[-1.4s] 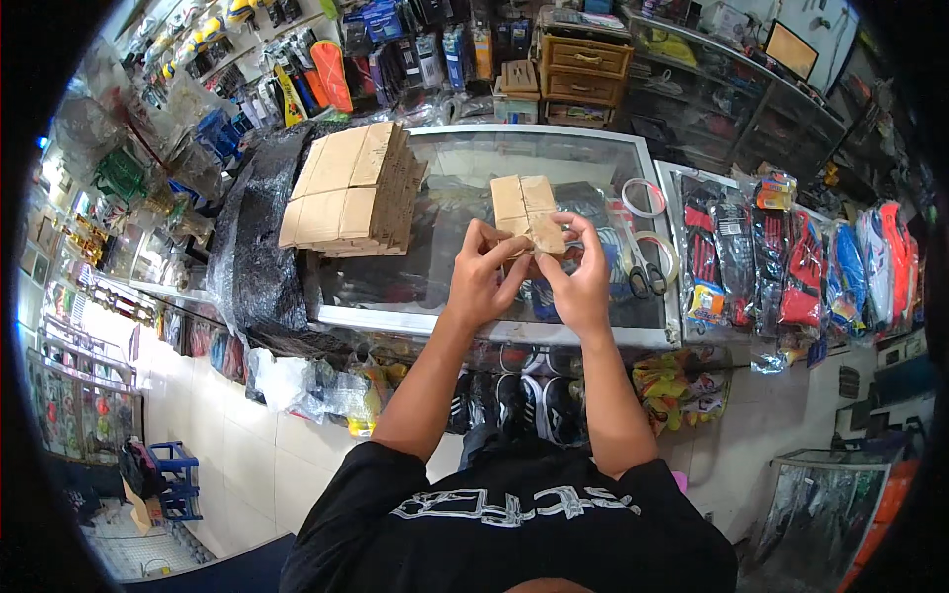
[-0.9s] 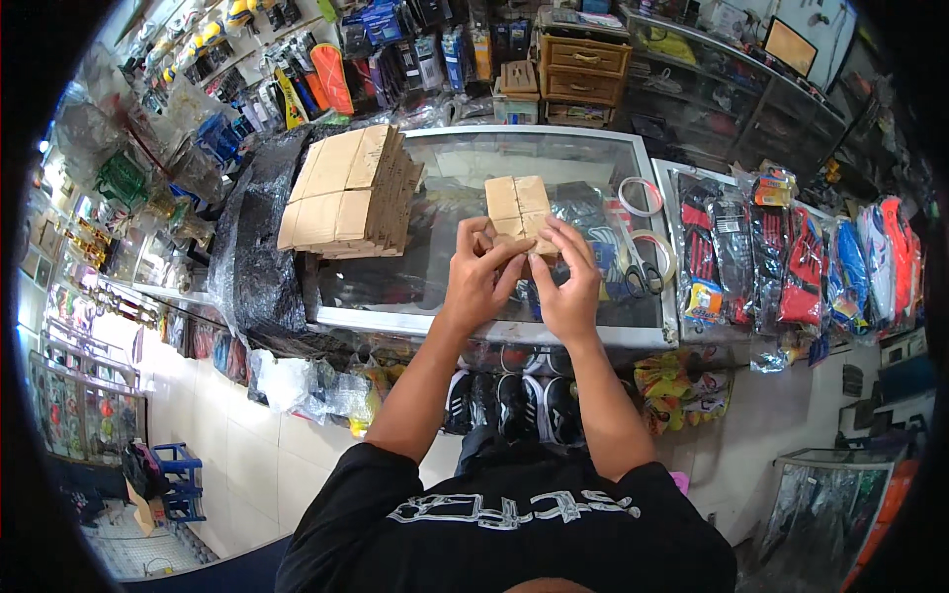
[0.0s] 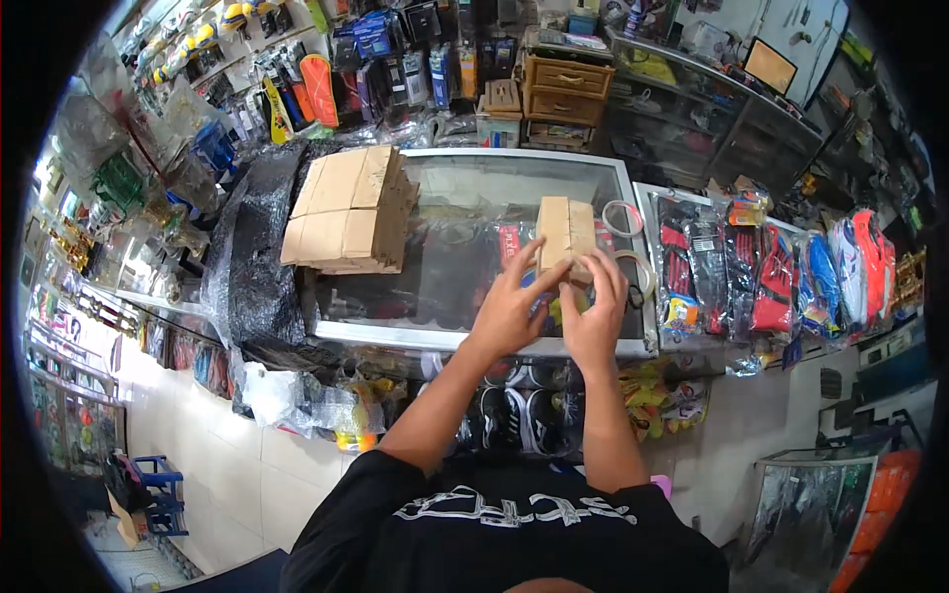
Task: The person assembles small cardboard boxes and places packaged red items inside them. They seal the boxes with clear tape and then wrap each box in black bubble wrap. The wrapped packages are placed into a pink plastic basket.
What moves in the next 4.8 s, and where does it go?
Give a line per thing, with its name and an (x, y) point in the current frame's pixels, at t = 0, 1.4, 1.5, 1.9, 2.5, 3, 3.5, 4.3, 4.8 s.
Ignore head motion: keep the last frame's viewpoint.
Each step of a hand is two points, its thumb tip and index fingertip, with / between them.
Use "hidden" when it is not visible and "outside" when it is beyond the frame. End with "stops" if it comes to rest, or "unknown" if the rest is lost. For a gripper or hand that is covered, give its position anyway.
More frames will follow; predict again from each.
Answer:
black bubble wrap sheet: (267, 245) (260, 252) (259, 251) (251, 254) (255, 242) (248, 276) (279, 276) (320, 251) (337, 229)
left hand: (539, 301)/(565, 261) (255, 305)/(239, 289) (253, 304)/(241, 288) (251, 300)/(254, 279) (275, 311)/(274, 283) (258, 278)/(258, 251) (275, 255)/(270, 224) (306, 209)/(288, 175) (307, 214)/(285, 165)
right hand: (568, 285)/(583, 259) (286, 310)/(284, 269) (281, 311)/(277, 272) (258, 293)/(261, 257) (246, 283)/(259, 263) (245, 289)/(242, 262) (278, 217)/(286, 191) (357, 195)/(372, 165) (392, 193)/(418, 164)

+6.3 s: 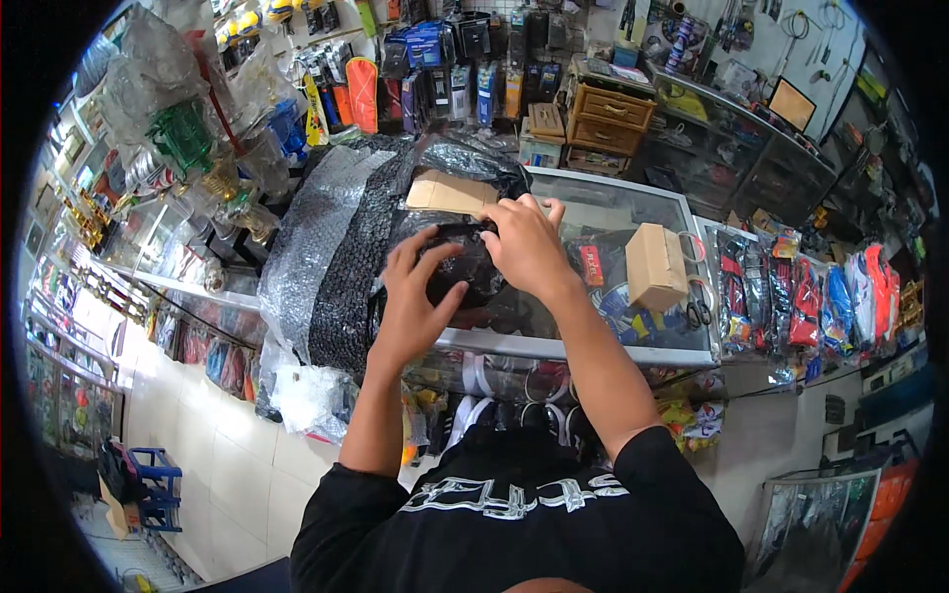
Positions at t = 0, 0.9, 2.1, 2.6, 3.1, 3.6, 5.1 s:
small cardboard box: (655, 267) (655, 267) (655, 267) (655, 267) (655, 267) (659, 265) (590, 267)
black bubble wrap sheet: (467, 245) (570, 263) (570, 255) (564, 252) (572, 298) (575, 296) (568, 323)
left hand: (458, 289)/(454, 248) (547, 345)/(572, 324) (550, 362)/(559, 305) (570, 335)/(561, 288) (613, 283)/(609, 239) (643, 272)/(628, 226) (538, 374)/(545, 333)
right hand: (488, 236)/(485, 217) (634, 282)/(624, 266) (567, 320)/(573, 281) (577, 325)/(582, 292) (637, 296)/(688, 276) (629, 298)/(681, 273) (612, 307)/(615, 278)

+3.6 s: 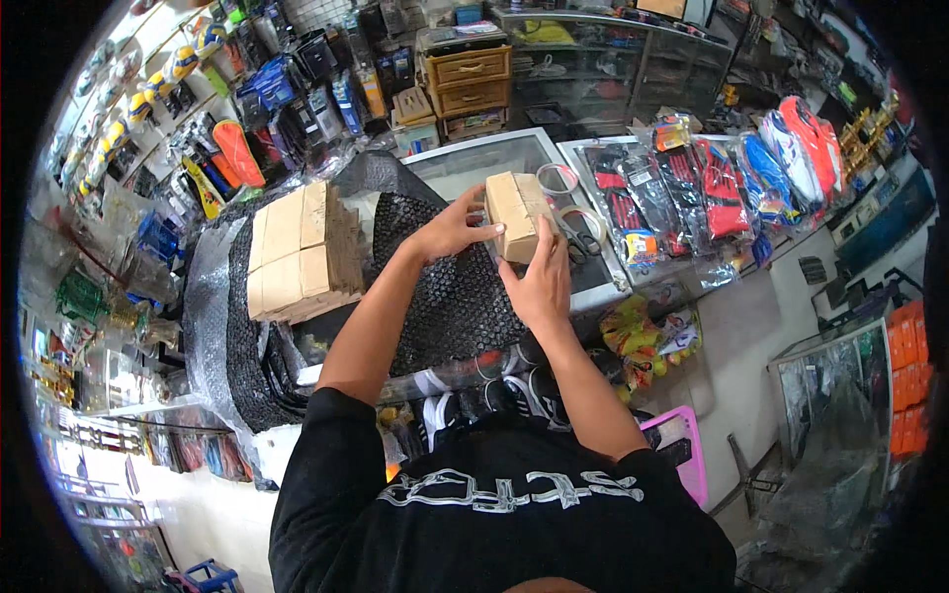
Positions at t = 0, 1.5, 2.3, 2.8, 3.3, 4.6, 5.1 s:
small cardboard box: (519, 215) (425, 254) (425, 254) (450, 265) stops
black bubble wrap sheet: (442, 282) (445, 311) (446, 291) (450, 288) (426, 237) (428, 236) (444, 247)
left hand: (506, 228)/(485, 184) (436, 371)/(424, 330) (416, 285)/(409, 275) (428, 290)/(422, 278) (432, 291)/(428, 264) (429, 286)/(428, 264) (416, 281)/(430, 267)
right hand: (504, 260)/(547, 213) (489, 276)/(483, 245) (490, 297)/(494, 279) (513, 267)/(508, 262) (486, 196)/(439, 233) (523, 263)/(479, 221) (489, 281)/(485, 257)

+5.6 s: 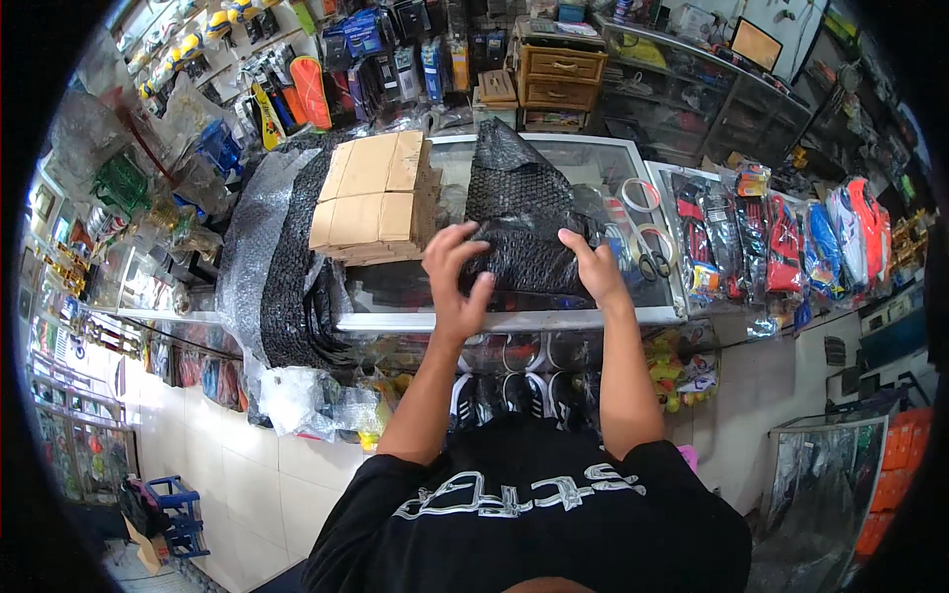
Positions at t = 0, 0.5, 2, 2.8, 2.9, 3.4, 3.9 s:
black bubble wrap sheet: (526, 225) (517, 222) (516, 238) (513, 233) (514, 226) (510, 252) (516, 254)
left hand: (492, 274)/(484, 240) (524, 276)/(495, 221) (509, 275)/(491, 220) (506, 228)/(493, 215) (504, 211)/(492, 211) (498, 239)/(482, 240) (501, 253)/(502, 248)
right hand: (563, 230)/(558, 232) (567, 225)/(581, 192) (526, 291)/(553, 231) (534, 228)/(547, 215) (534, 221)/(548, 202) (528, 273)/(551, 233) (534, 241)/(527, 236)

